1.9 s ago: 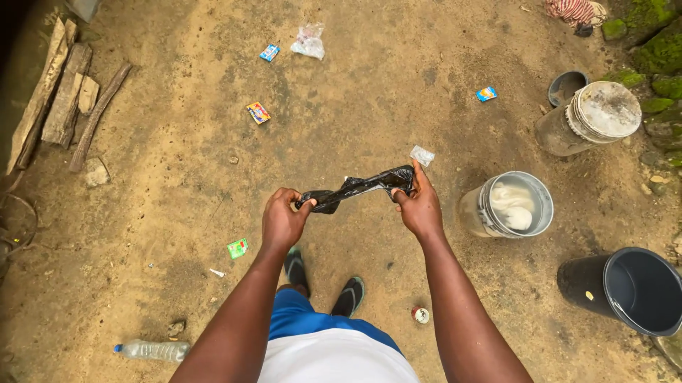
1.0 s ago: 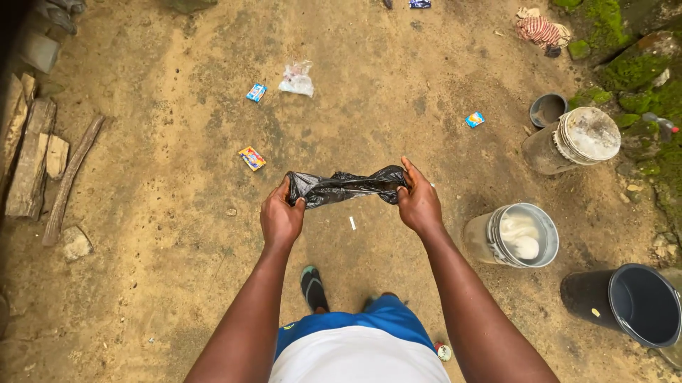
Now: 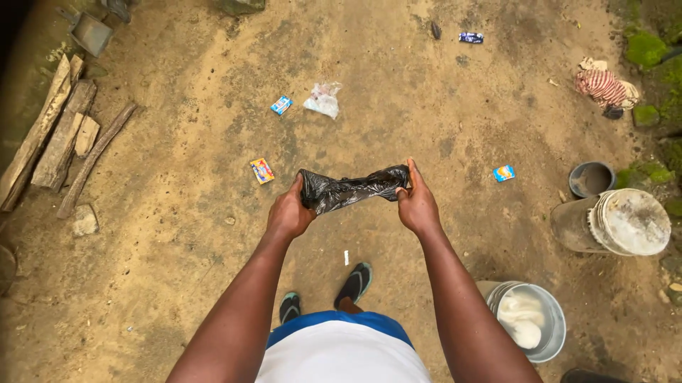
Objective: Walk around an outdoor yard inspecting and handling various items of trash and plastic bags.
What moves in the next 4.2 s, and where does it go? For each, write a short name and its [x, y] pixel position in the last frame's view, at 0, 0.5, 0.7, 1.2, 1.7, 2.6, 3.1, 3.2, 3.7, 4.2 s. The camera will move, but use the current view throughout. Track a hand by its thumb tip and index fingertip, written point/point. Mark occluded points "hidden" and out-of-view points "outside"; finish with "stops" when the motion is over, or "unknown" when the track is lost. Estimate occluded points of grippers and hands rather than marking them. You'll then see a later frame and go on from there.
crumpled black plastic bag: [354, 189] [397, 170] [395, 156] [386, 81] [382, 52] [442, 9] outside outside outside outside
left hand: [314, 211]/[298, 173] [358, 163]/[358, 166] [361, 139]/[359, 146] [354, 61]/[354, 73] [345, 44]/[348, 52] [403, 1]/[400, 11] outside outside outside outside
right hand: [398, 191]/[413, 157] [447, 163]/[443, 153] [442, 148]/[440, 146] [427, 85]/[430, 85] [428, 47]/[429, 50] [486, 4]/[486, 7] outside outside outside outside

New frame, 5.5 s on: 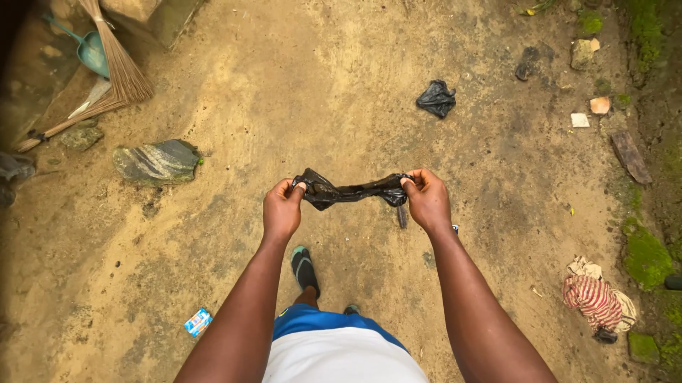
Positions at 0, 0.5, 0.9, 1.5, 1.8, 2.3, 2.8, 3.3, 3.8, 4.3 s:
crumpled black plastic bag: [352, 191] [324, 142] [316, 103] [338, 38] [344, 26] outside outside outside outside outside
left hand: [303, 185]/[303, 192] [276, 132]/[279, 140] [265, 104]/[268, 113] [292, 39]/[289, 48] [301, 24]/[298, 32] outside outside outside outside outside
right hand: [405, 182]/[406, 185] [371, 128]/[373, 132] [365, 83]/[367, 86] [378, 20]/[379, 24] [382, 6]/[384, 10] outside outside outside outside outside

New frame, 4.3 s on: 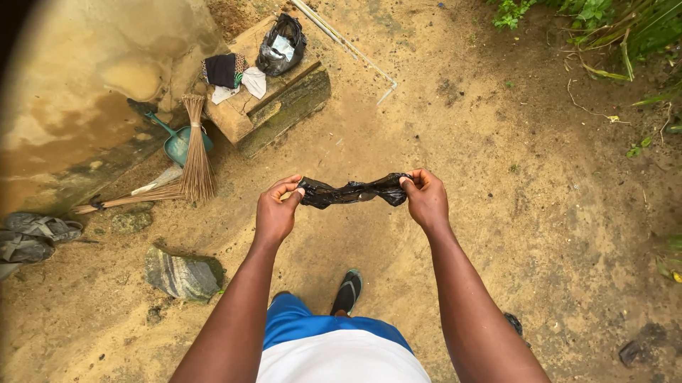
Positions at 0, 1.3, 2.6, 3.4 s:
crumpled black plastic bag: [353, 191] [295, 83] [342, 6] outside
left hand: [301, 190]/[305, 191] [274, 68]/[272, 76] [292, 4]/[299, 20] outside
right hand: [403, 179]/[403, 183] [316, 74]/[319, 79] outside outside

